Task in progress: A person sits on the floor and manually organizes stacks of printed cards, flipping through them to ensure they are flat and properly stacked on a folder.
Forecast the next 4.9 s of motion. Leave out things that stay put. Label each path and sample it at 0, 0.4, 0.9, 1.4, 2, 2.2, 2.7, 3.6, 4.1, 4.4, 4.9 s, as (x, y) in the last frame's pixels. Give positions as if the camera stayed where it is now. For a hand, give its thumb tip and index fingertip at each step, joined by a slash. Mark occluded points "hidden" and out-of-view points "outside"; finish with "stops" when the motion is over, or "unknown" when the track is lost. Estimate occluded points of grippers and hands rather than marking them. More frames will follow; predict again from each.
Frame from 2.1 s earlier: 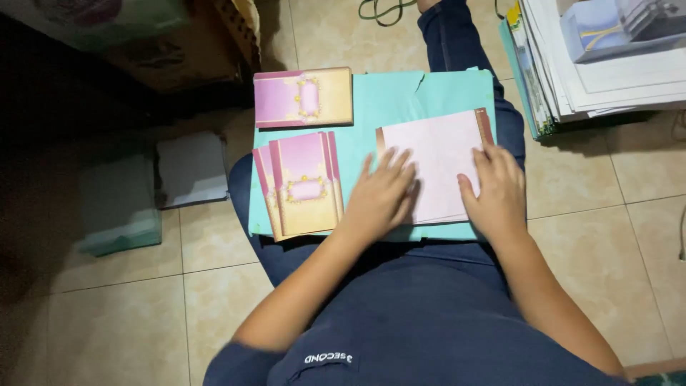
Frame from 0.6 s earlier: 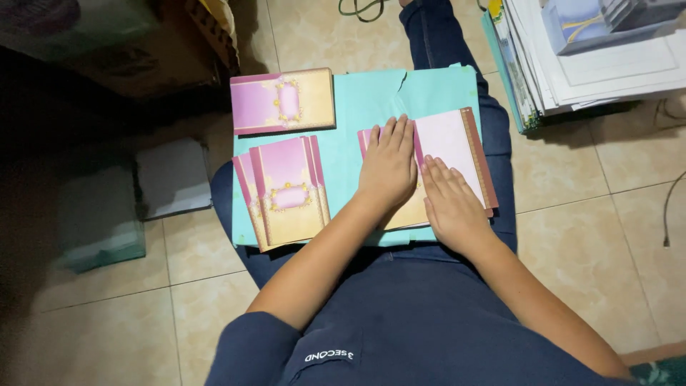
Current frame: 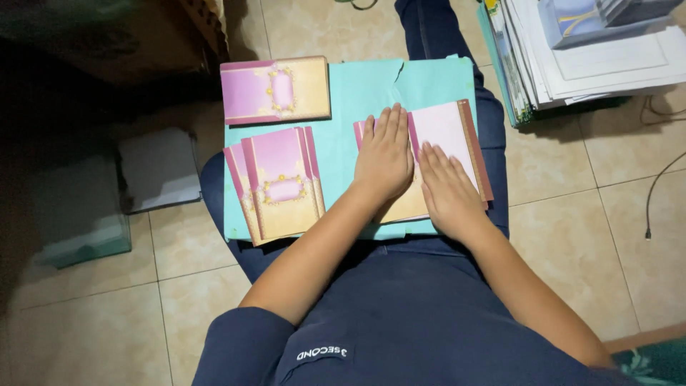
pink and gold printed card: (390, 169) (388, 170) (388, 172) (392, 173) (392, 174) (389, 177) (394, 175) (274, 194) stops
left hand: (406, 143)/(403, 112) (404, 142)/(400, 110) (404, 141)/(400, 111) (404, 142)/(399, 111) (413, 179)/(405, 142) (408, 174)/(398, 139) (428, 193)/(422, 158) (329, 238)/(318, 200) (430, 187)/(433, 150) (423, 180)/(421, 143) (417, 155)/(423, 152)
right hand: (424, 183)/(418, 150) (421, 199)/(410, 168) (421, 169)/(409, 140) (419, 153)/(402, 121) (417, 150)/(408, 120) (426, 193)/(417, 161) (416, 136)/(402, 107) (437, 145)/(450, 118) (464, 178)/(487, 155) (475, 176)/(446, 153) (425, 193)/(422, 159)

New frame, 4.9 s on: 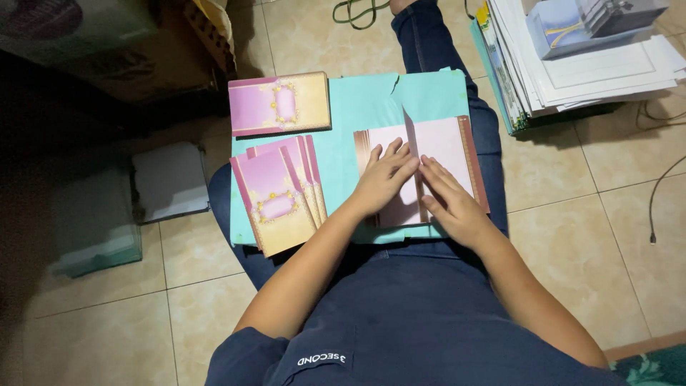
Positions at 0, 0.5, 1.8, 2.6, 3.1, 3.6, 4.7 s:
pink and gold printed card: (413, 172) (402, 171) (391, 179) stops
left hand: (413, 161)/(421, 159) (396, 159)/(391, 146) (403, 156)/(407, 124) (402, 151)/(405, 122) (402, 153)/(405, 123) (404, 153)/(409, 123) (414, 198)/(417, 164)
right hand: (422, 197)/(419, 164) (418, 195)/(422, 158) (417, 155)/(413, 125) (428, 208)/(416, 177) (423, 179)/(415, 148) (422, 162)/(417, 131) (420, 148)/(410, 122)

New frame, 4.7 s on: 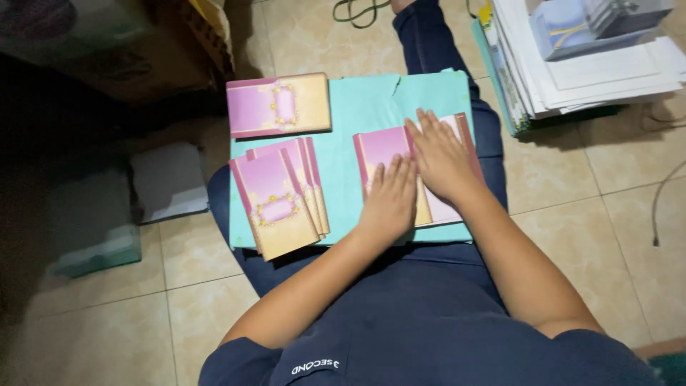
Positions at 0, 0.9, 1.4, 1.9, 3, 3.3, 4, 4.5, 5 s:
pink and gold printed card: (391, 178) (276, 202) (275, 195) stops
pink and gold printed card: hidden (416, 175) (415, 173) (425, 166) (391, 175) stops
left hand: (412, 197)/(414, 163) (313, 230)/(321, 207) (391, 200)/(394, 177) (431, 189)/(424, 153) (398, 151)/(387, 107) (407, 157)/(406, 127) (406, 153)/(400, 124) (406, 155)/(406, 122) (406, 152)/(401, 121)
right hand: (417, 146)/(407, 121) (418, 142)/(421, 118) (460, 156)/(467, 133) (466, 173)/(483, 150) (421, 187)/(416, 156) (426, 183)/(413, 154) (416, 151)/(407, 121) (420, 162)/(413, 132) (426, 179)/(410, 152)

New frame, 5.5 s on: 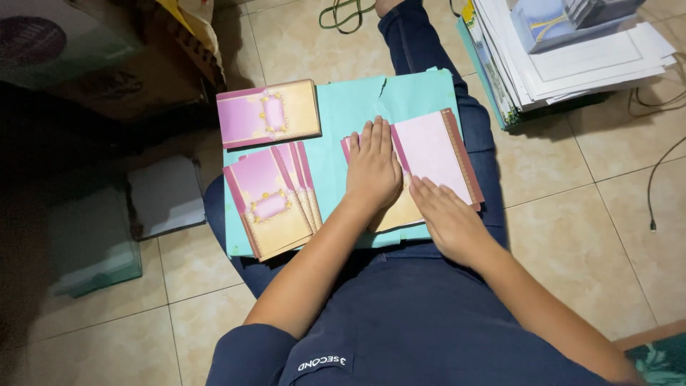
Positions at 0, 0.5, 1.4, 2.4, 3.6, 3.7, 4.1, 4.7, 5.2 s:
pink and gold printed card: (383, 179) (379, 179) (288, 205) (279, 202) stops
pink and gold printed card: hidden hidden (413, 176) (407, 181) (388, 180) stops
left hand: (392, 154)/(385, 124) (388, 153)/(381, 122) (311, 242)/(315, 209) (403, 202)/(409, 166) (395, 165)/(393, 133) (396, 162)/(392, 130) (397, 155)/(393, 123) stops
right hand: (427, 214)/(406, 187) (418, 197)/(405, 167) (428, 188)/(417, 184) (433, 188)/(413, 172) (416, 168)/(403, 140) (410, 155)/(401, 127) (425, 186)/(414, 157) (420, 167)/(408, 138) (425, 186)/(407, 160)

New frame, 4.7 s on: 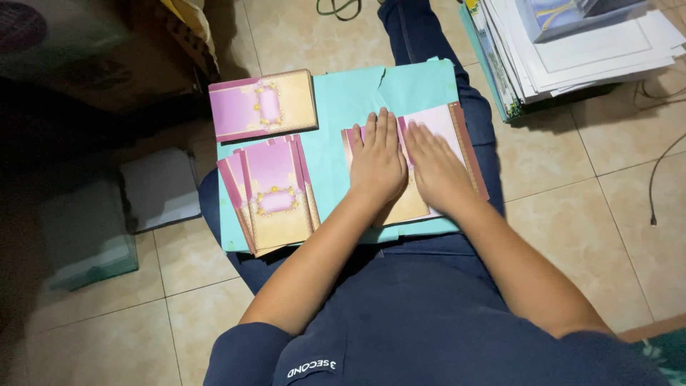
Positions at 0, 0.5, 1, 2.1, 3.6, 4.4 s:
pink and gold printed card: (386, 173) (387, 173) (384, 172) (278, 192) stops
pink and gold printed card: hidden hidden hidden (413, 164) (387, 173) (384, 169)
left hand: (398, 146)/(393, 117) (397, 146)/(390, 117) (405, 161)/(407, 125) (384, 189)/(385, 161) (400, 156)/(398, 123) (397, 148)/(396, 117)
right hand: (418, 160)/(406, 131) (423, 180)/(405, 153) (424, 193)/(410, 165) (446, 171)/(486, 140) (418, 181)/(402, 156) (417, 177)/(405, 147)

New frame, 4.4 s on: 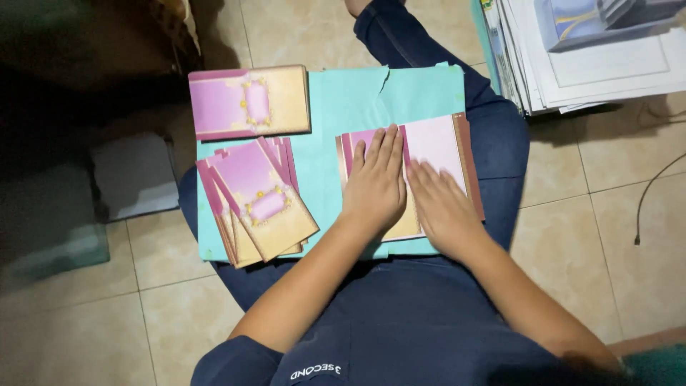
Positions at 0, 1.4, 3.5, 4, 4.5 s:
pink and gold printed card: (383, 184) (386, 198) (267, 218) stops
pink and gold printed card: hidden hidden (412, 182) (409, 184) (425, 191)
left hand: (398, 169)/(399, 133) (403, 175)/(399, 138) (281, 377)/(275, 376) unknown
right hand: (418, 200)/(407, 167) (416, 180)/(408, 151) (439, 193)/(474, 163) (435, 199)/(471, 169) (480, 198)/(494, 183)

